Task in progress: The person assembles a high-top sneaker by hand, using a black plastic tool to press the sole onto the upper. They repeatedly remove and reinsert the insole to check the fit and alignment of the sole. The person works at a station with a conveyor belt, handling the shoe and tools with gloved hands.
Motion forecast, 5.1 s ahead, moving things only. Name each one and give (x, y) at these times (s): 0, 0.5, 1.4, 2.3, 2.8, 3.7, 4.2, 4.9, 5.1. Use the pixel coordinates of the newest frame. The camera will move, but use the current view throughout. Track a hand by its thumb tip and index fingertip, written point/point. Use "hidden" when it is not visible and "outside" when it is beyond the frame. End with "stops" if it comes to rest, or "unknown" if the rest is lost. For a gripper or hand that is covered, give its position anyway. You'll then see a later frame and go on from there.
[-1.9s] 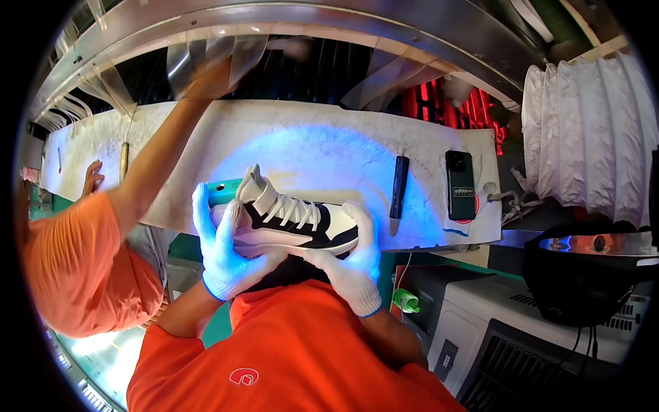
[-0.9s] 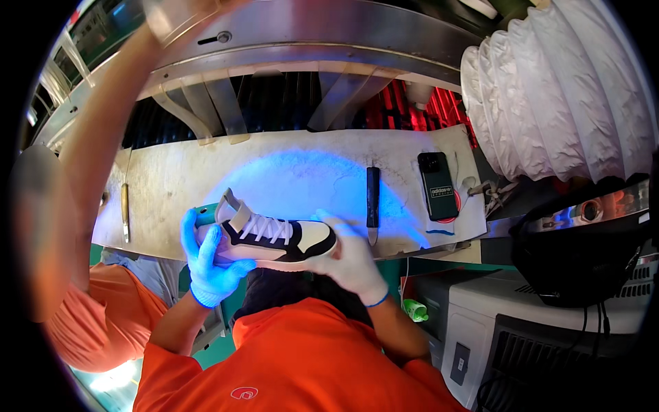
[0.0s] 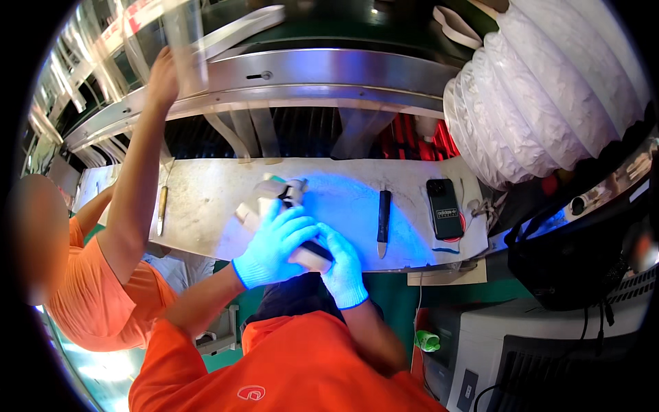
black and white high-top sneaker with sole: (280, 218) (233, 232) (299, 231) (298, 228) (298, 227) (304, 232) (286, 231) (290, 234) (293, 234)
black-handled pressing tool: (383, 220) (383, 220) (383, 220) (360, 211) (342, 204) (383, 210) stops
left hand: (314, 266)/(319, 229) (240, 266)/(212, 237) (294, 260)/(280, 195) (301, 256)/(283, 184) (307, 259)/(286, 187) (301, 264)/(284, 197) (274, 253)/(261, 193) (270, 265)/(268, 214) (283, 260)/(272, 212)
right hand: (326, 237)/(318, 222) (277, 226)/(281, 201) (329, 213)/(331, 200) (365, 186)/(366, 174) (372, 161)/(349, 175) (336, 258)/(328, 223) (304, 248)/(323, 210) (303, 254)/(321, 217) (303, 257)/(321, 223)

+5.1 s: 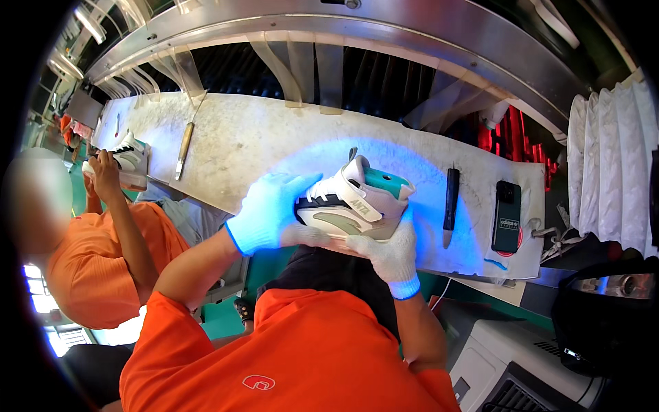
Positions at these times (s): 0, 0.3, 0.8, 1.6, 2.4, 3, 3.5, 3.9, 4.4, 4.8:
black and white high-top sneaker with sole: (342, 208) (344, 198) (351, 202) (340, 207) (339, 213) (348, 207) (329, 225) (336, 205) (317, 230) (318, 231)
left hand: (325, 238)/(321, 175) (329, 223)/(332, 167) (351, 208)/(336, 151) (261, 216)/(293, 180) (270, 225)/(302, 188) (349, 243)/(353, 175) (331, 249)/(336, 205) (337, 228)/(356, 184) (301, 235)/(300, 222) (307, 240)/(307, 232)
right hand: (349, 238)/(377, 200) (352, 229)/(382, 187) (358, 233)/(394, 189) (362, 236)/(395, 186) (358, 243)/(398, 194) (351, 238)/(385, 201) (356, 261)/(355, 217) (364, 249)/(359, 206) (358, 242)/(355, 217) (344, 234)/(340, 214)

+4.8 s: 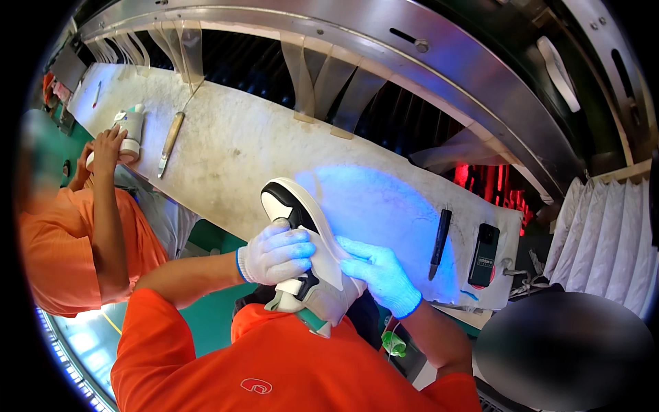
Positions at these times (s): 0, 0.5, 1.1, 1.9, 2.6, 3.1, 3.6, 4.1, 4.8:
black and white high-top sneaker with sole: (314, 257) (314, 256) (321, 252) (320, 245) (320, 248) (366, 337) (378, 341) (440, 335) (383, 357)
left hand: (301, 265)/(305, 259) (303, 267)/(307, 260) (312, 267)/(316, 259) (321, 268)/(326, 263) (300, 253)/(283, 178) (351, 317)/(366, 301) (376, 325)/(391, 311) (419, 342)/(422, 320) (399, 333)/(408, 326)
right hand: (341, 264)/(334, 240) (330, 243)/(320, 231) (324, 219)/(320, 219) (294, 183)/(290, 191) (380, 339)/(405, 252) (351, 360)/(390, 339) (359, 367)/(395, 359) (464, 346)/(472, 328) (360, 364)/(379, 351)

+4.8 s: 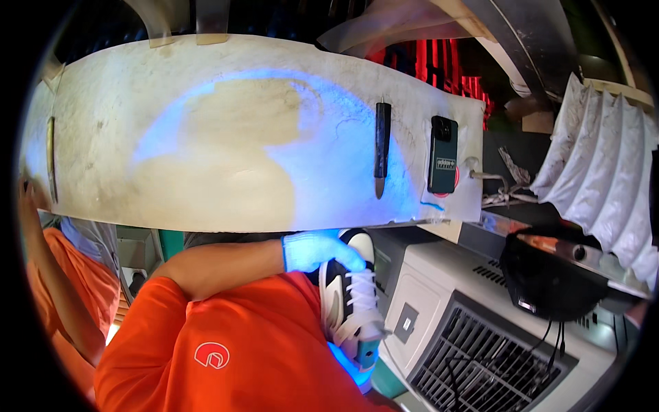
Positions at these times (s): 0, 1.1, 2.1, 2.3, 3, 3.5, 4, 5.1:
black and white high-top sneaker with sole: (352, 299) (357, 290) (246, 204) (255, 197) (261, 204) (262, 149) (262, 148) hidden
black-handled pressing tool: (382, 147) (382, 147) (382, 147) (382, 147) (388, 120) (354, 182) (326, 209) (385, 202)
left hand: (362, 267)/(369, 253) (302, 274)/(314, 239) (193, 246)/(186, 184) (234, 257)/(197, 153) (265, 242)/(216, 162) (244, 195)/(240, 103) (244, 197)/(233, 107) (215, 219)/(179, 178)
right hand: (329, 316)/(346, 289) (397, 327)/(390, 275) (314, 183)/(303, 137) (313, 178)/(302, 134) (364, 138)/(374, 114) (344, 167)/(343, 170) (315, 199)/(315, 205) unknown

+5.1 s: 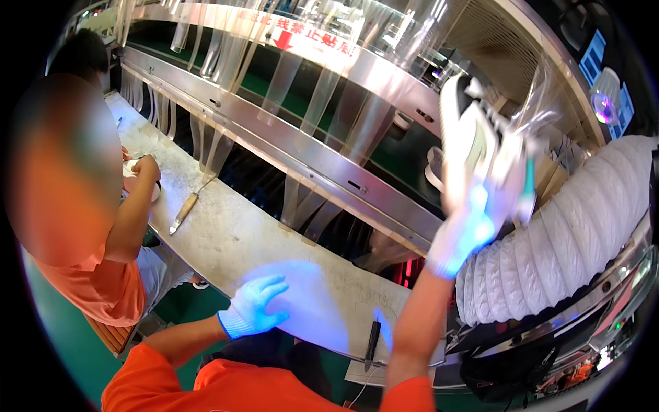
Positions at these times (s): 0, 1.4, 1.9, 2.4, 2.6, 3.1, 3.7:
high-top sneaker upper on teal last: hidden hidden (289, 286) (279, 284) (273, 298) (277, 299) (337, 327)
white rubber sole: (435, 168) (442, 170) (452, 177) (363, 304) (353, 317) (335, 325) (353, 369)
left hand: (287, 316)/(285, 286) (361, 226)/(353, 223) (241, 281)/(258, 287) (318, 334)/(318, 305) (301, 344)/(308, 330) (264, 334)/(276, 330) (335, 352)/(346, 320)
right hand: (481, 176)/(510, 161) (436, 186)/(442, 181) (454, 186)/(458, 184) (373, 333)/(381, 324) (344, 355)/(355, 348) (323, 359)/(342, 348) (362, 382)/(373, 358)

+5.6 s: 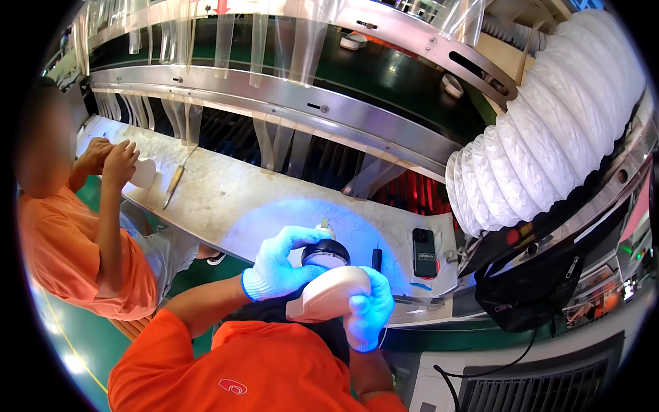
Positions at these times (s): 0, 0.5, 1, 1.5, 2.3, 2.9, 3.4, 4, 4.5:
high-top sneaker upper on teal last: (324, 249) (330, 257) (326, 270) (327, 269) (327, 268) (320, 267) (314, 267) (317, 260) (315, 255)
white rubber sole: (329, 295) (336, 296) (326, 307) (330, 308) (327, 305) (308, 302) (300, 299) (302, 295) (296, 285)
left hand: (325, 271)/(319, 236) (315, 290)/(321, 277) (314, 317)/(309, 293) (318, 317)/(308, 295) (311, 313)/(309, 284) (286, 316)/(308, 269) (279, 311)/(298, 266) (296, 284)/(299, 264) (291, 272)/(293, 257)
right hand: (355, 298)/(360, 269) (357, 300)/(360, 278) (322, 321)/(350, 297) (323, 322)/(351, 302) (320, 316)/(349, 303) (301, 307)/(335, 282) (291, 301)/(330, 271) (282, 293)/(316, 271) (273, 286)/(309, 265)

